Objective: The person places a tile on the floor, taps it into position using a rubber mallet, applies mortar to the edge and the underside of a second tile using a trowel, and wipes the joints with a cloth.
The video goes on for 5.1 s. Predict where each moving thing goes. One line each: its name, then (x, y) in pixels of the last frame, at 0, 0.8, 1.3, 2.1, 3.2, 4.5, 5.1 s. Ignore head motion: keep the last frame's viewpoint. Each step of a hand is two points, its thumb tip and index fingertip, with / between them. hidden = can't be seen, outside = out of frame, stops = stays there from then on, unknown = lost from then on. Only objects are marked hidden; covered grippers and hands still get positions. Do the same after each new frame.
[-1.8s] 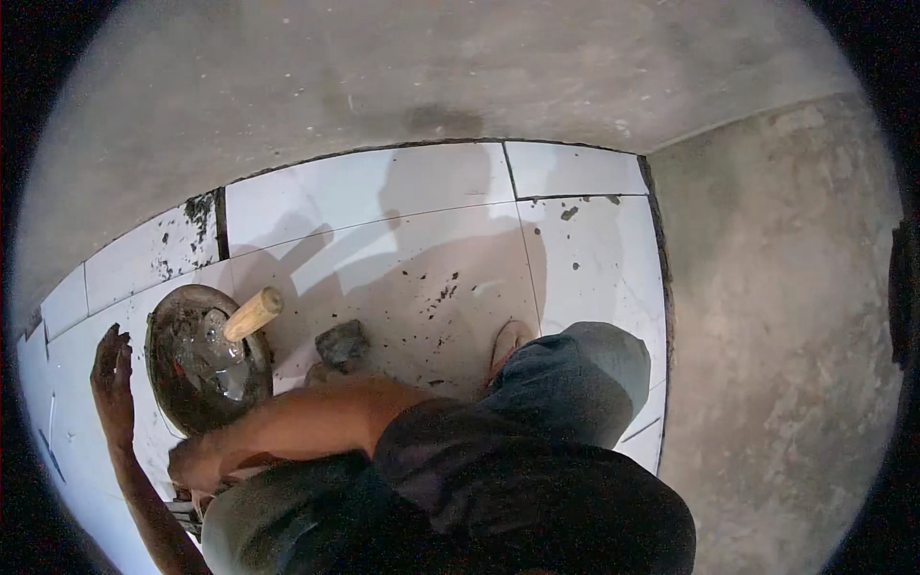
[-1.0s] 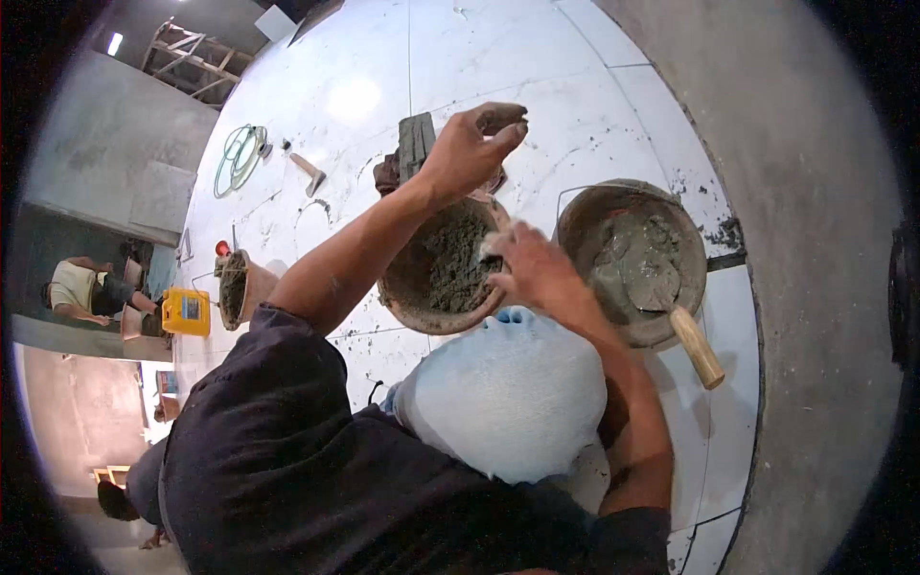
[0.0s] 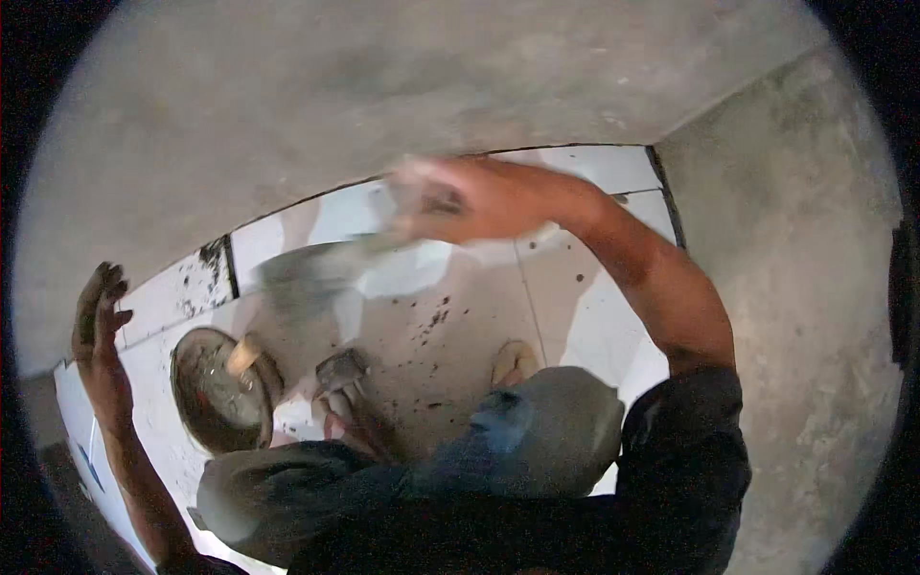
metal putty knife with pale handle: (338, 266) (652, 214) (602, 219) (408, 226) (262, 377) (267, 512) (267, 512)
flat rectangular plastering float: (207, 524) (207, 524) (207, 524) (207, 524) (207, 524) (225, 540) (296, 568)
left hand: (111, 299)/(113, 268) (515, 257)/(512, 234) (514, 260)/(512, 236) (358, 246)/(355, 198) (171, 455)/(171, 444) (238, 543)/(213, 555) (249, 525)/(227, 537)
right hand: (429, 254)/(403, 193) (679, 221)/(680, 205) (635, 209)/(628, 197) (476, 234)/(471, 204) (272, 387)/(253, 374) (219, 296)/(224, 269) (223, 253)/(234, 221)

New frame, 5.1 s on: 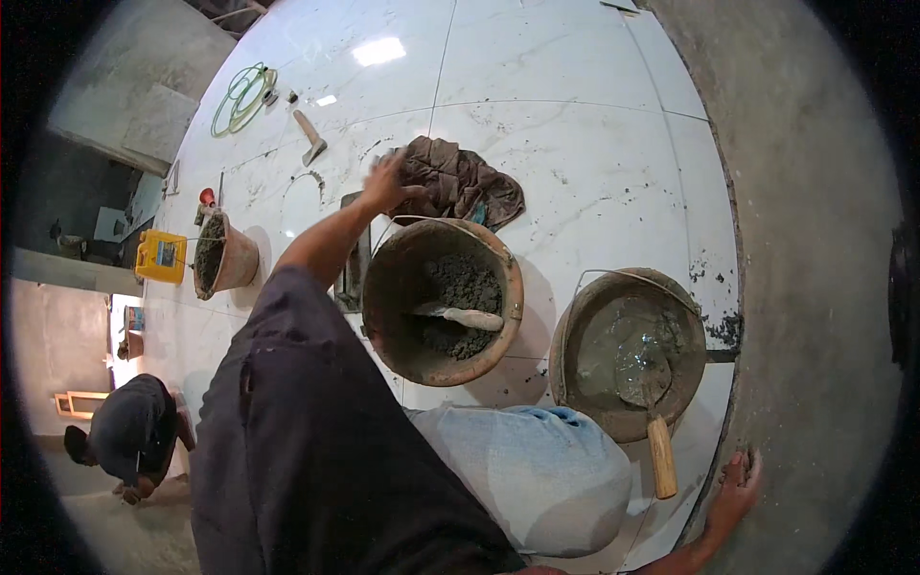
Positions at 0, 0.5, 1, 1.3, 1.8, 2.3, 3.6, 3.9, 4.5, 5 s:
dirty brown cloth: (456, 183) (472, 78) hidden hidden outside outside outside outside outside outside
left hand: (412, 194)/(399, 150) (441, 4)/(432, 10) unknown
right hand: (740, 454)/(750, 449) (744, 437)/(760, 424) (852, 296)/(868, 253) unknown

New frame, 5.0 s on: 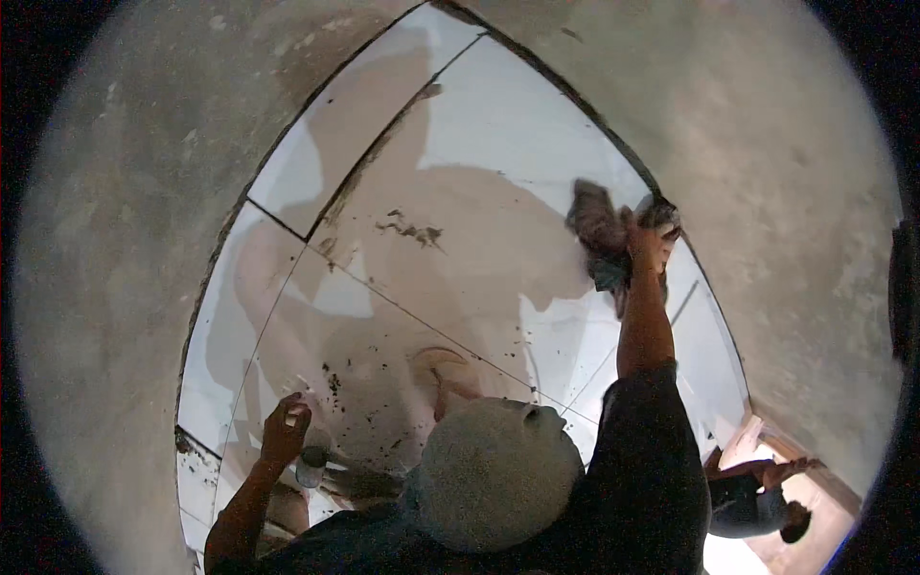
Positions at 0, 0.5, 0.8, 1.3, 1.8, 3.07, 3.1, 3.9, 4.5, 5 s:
dirty brown cloth: (609, 237) (492, 141) (447, 208) (357, 330) (387, 300) (305, 411) (301, 428) (316, 444) stops
rubber mallet with wooden handle: (323, 471) (323, 471) (323, 471) (323, 471) (323, 471) (285, 466) (286, 471) (276, 301) (406, 107) (384, 29)
left hand: (313, 408)/(300, 385) (292, 394)/(285, 375) (301, 396)/(292, 377) (275, 407)/(262, 387) (281, 424)/(268, 406) (314, 467)/(287, 440) (313, 473)/(286, 445) (227, 257)/(250, 234) (253, 297)/(240, 268) (342, 159)/(322, 135)
right hand: (627, 215)/(669, 214) (479, 80)/(503, 47) (420, 152)/(422, 117) (328, 303)/(309, 267) (400, 251)/(405, 219) (302, 387)/(300, 358) (297, 402)/(295, 376) (350, 342)/(369, 348) (458, 159)/(463, 165) (443, 105)/(449, 114)

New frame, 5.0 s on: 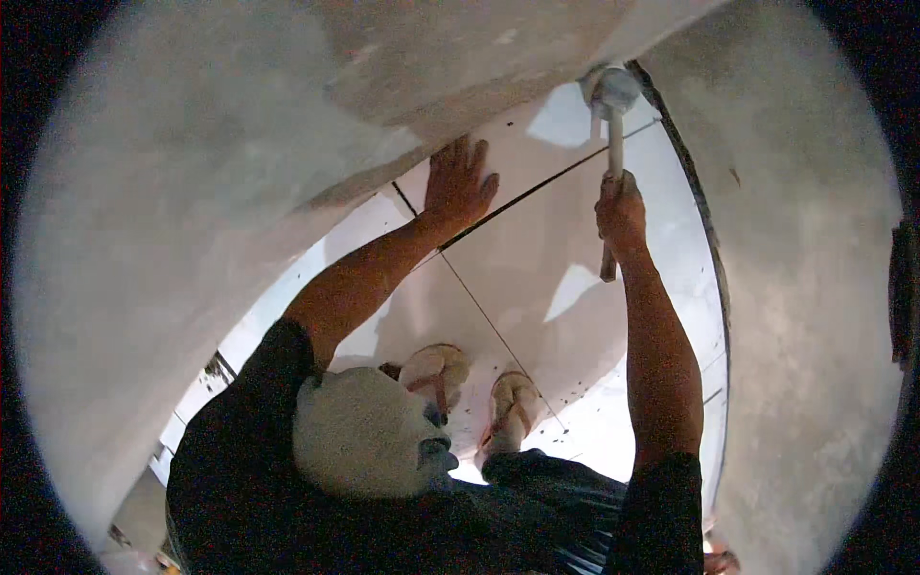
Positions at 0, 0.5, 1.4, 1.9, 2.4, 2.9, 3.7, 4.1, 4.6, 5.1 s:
rubber mallet with wooden handle: (615, 106) (601, 115) (594, 109) (607, 127) (638, 231) stops
left hand: (494, 176)/(481, 143) (488, 173)/(473, 143) (506, 202)/(502, 149) unknown
right hand: (610, 175)/(608, 182) (600, 188)/(604, 186) (592, 189)/(599, 180) (616, 205)/(625, 201) (645, 280)/(662, 271) (600, 83)/(612, 68) (658, 165)/(664, 146) (668, 175)/(674, 159) (661, 168)/(667, 161) (662, 172)/(673, 170)

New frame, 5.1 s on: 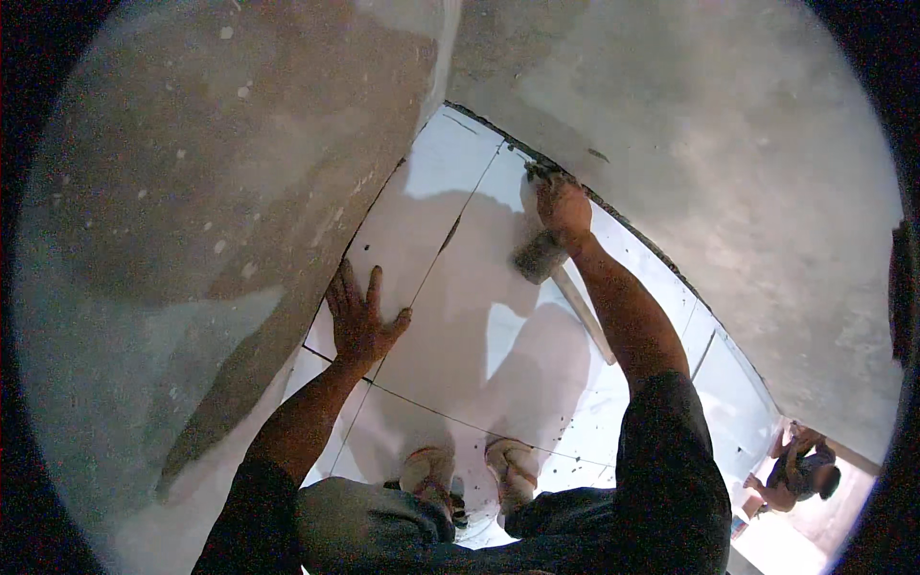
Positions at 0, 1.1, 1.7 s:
right hand: (541, 186)/(552, 175) (525, 204)/(529, 185) (466, 196)/(466, 193)

